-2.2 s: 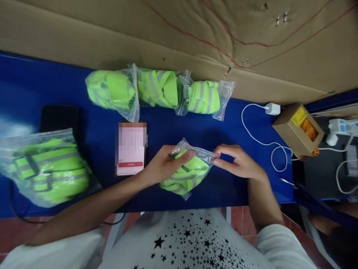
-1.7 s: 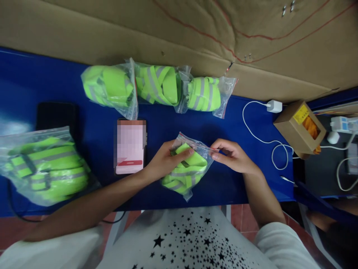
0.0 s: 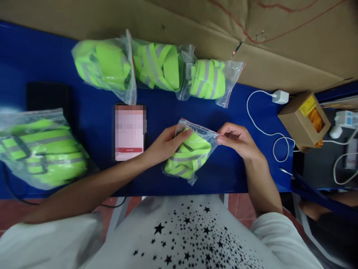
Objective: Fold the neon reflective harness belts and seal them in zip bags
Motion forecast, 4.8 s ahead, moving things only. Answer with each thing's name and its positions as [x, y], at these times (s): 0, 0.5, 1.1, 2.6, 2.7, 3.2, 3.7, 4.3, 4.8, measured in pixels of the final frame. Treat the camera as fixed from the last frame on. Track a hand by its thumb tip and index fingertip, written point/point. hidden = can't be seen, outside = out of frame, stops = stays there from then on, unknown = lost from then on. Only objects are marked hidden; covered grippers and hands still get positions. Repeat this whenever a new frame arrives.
neon reflective harness belt: [189, 155] [189, 160] [191, 156] [190, 161] [191, 163] [193, 167] stops
clear zip bag: [191, 150] [191, 154] [192, 151] [191, 158] [192, 159] [194, 164] stops
left hand: [194, 131]/[189, 139] [197, 139]/[192, 144] [196, 134]/[196, 135] [192, 134]/[192, 139] [193, 136]/[192, 141] [198, 143]/[195, 144] [197, 142]/[195, 143] [197, 145]/[195, 147] [197, 145]/[195, 146]
right hand: [217, 141]/[219, 139] [211, 141]/[214, 142] [213, 142]/[218, 142] [210, 146]/[216, 150] [209, 146]/[214, 148] [206, 147]/[210, 148] [205, 146]/[209, 147] [202, 149]/[203, 149] [202, 149]/[203, 148]

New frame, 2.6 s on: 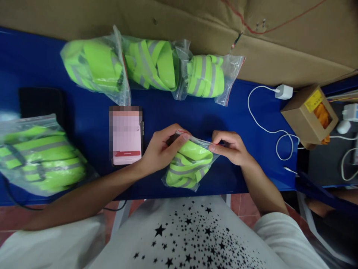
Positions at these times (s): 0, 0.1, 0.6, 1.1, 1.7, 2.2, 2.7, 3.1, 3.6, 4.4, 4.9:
neon reflective harness belt: [189, 164] [190, 165] [192, 169] [192, 168] [192, 172] [192, 172] [191, 172] [197, 165] [206, 158] [248, 99] [239, 98]
clear zip bag: [190, 160] [191, 161] [193, 166] [193, 165] [192, 169] [192, 170] [192, 169] [198, 162] [207, 154] [253, 94] [241, 95]
left hand: [190, 136]/[190, 140] [191, 138]/[191, 142] [197, 144]/[194, 145] [196, 143]/[194, 144] [196, 146]/[194, 148] [196, 146]/[195, 147] [194, 143]/[196, 146] [192, 138]/[194, 143] [197, 148]/[198, 129] [192, 144]/[196, 127] [159, 115]/[162, 102]
right hand: [209, 147]/[216, 151] [208, 147]/[214, 149] [206, 148]/[210, 149] [204, 147]/[208, 147] [202, 151]/[203, 150] [201, 149]/[203, 149] [200, 149]/[201, 149] [209, 147]/[217, 148] [222, 136]/[224, 140] [257, 107]/[265, 94] [255, 106]/[247, 99]

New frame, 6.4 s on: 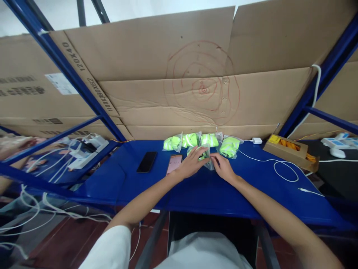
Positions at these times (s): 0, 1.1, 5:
neon reflective harness belt: [201, 156] [200, 164] [208, 154]
clear zip bag: [203, 158] [199, 170] [252, 133]
left hand: [201, 163]/[210, 159] [202, 178]/[203, 187] [213, 200]/[216, 193]
right hand: [212, 159]/[209, 157] [201, 177]/[198, 174] [260, 120]/[261, 120]

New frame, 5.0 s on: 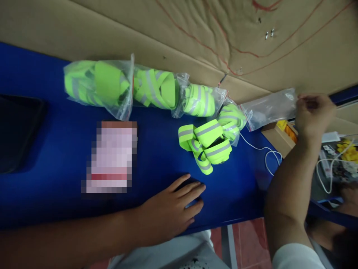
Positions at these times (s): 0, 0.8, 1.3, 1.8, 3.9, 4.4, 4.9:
neon reflective harness belt: [231, 120] [233, 119] [225, 133] [218, 160] hidden hidden [245, 140]
clear zip bag: [232, 120] [234, 116] [223, 132] [210, 164] hidden hidden [282, 115]
clear zip bag: [270, 109] [268, 142] [268, 142] [268, 142] [268, 142] [268, 142] hidden
left hand: [196, 220]/[202, 205] [196, 220]/[203, 204] [200, 219]/[205, 206] [202, 216]/[203, 199] [196, 192]/[203, 184] [196, 195]/[204, 192] [197, 199]/[204, 198]
right hand: [301, 95]/[302, 94] [249, 109]/[249, 108] [236, 150]/[238, 148] [215, 198]/[206, 202] unknown

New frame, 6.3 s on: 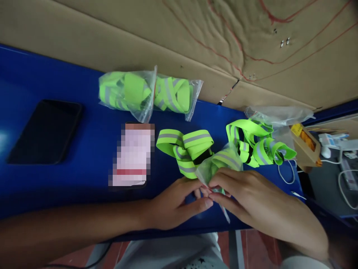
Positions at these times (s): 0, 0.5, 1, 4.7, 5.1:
neon reflective harness belt: [222, 162] [223, 163] [224, 163] [229, 141] [229, 141]
clear zip bag: [219, 169] [218, 171] [219, 172] [278, 110] [262, 98]
left hand: [213, 202]/[212, 203] [209, 196]/[207, 203] [210, 198]/[209, 206] [207, 201]/[213, 207] [207, 202]/[212, 209]
right hand: [214, 196]/[213, 195] [210, 194]/[213, 196] [209, 195]/[214, 194] [291, 115]/[329, 76] [261, 112]/[267, 84]

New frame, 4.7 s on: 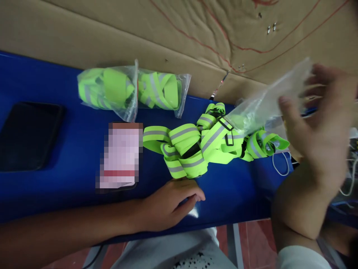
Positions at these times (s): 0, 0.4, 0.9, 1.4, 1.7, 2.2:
neon reflective harness belt: [220, 136] [220, 136] [217, 132] [220, 130] stops
clear zip bag: [268, 101] [253, 90] stops
left hand: [198, 198]/[205, 203] [198, 199]/[204, 205] [198, 198]/[205, 204] [198, 199]/[205, 205] [198, 200]/[205, 206] [166, 195]/[183, 182]
right hand: [279, 106]/[316, 62] [252, 105]/[256, 75] [215, 113]/[207, 104] [221, 108]/[214, 106] [219, 111]/[214, 111] [224, 111]/[219, 105]

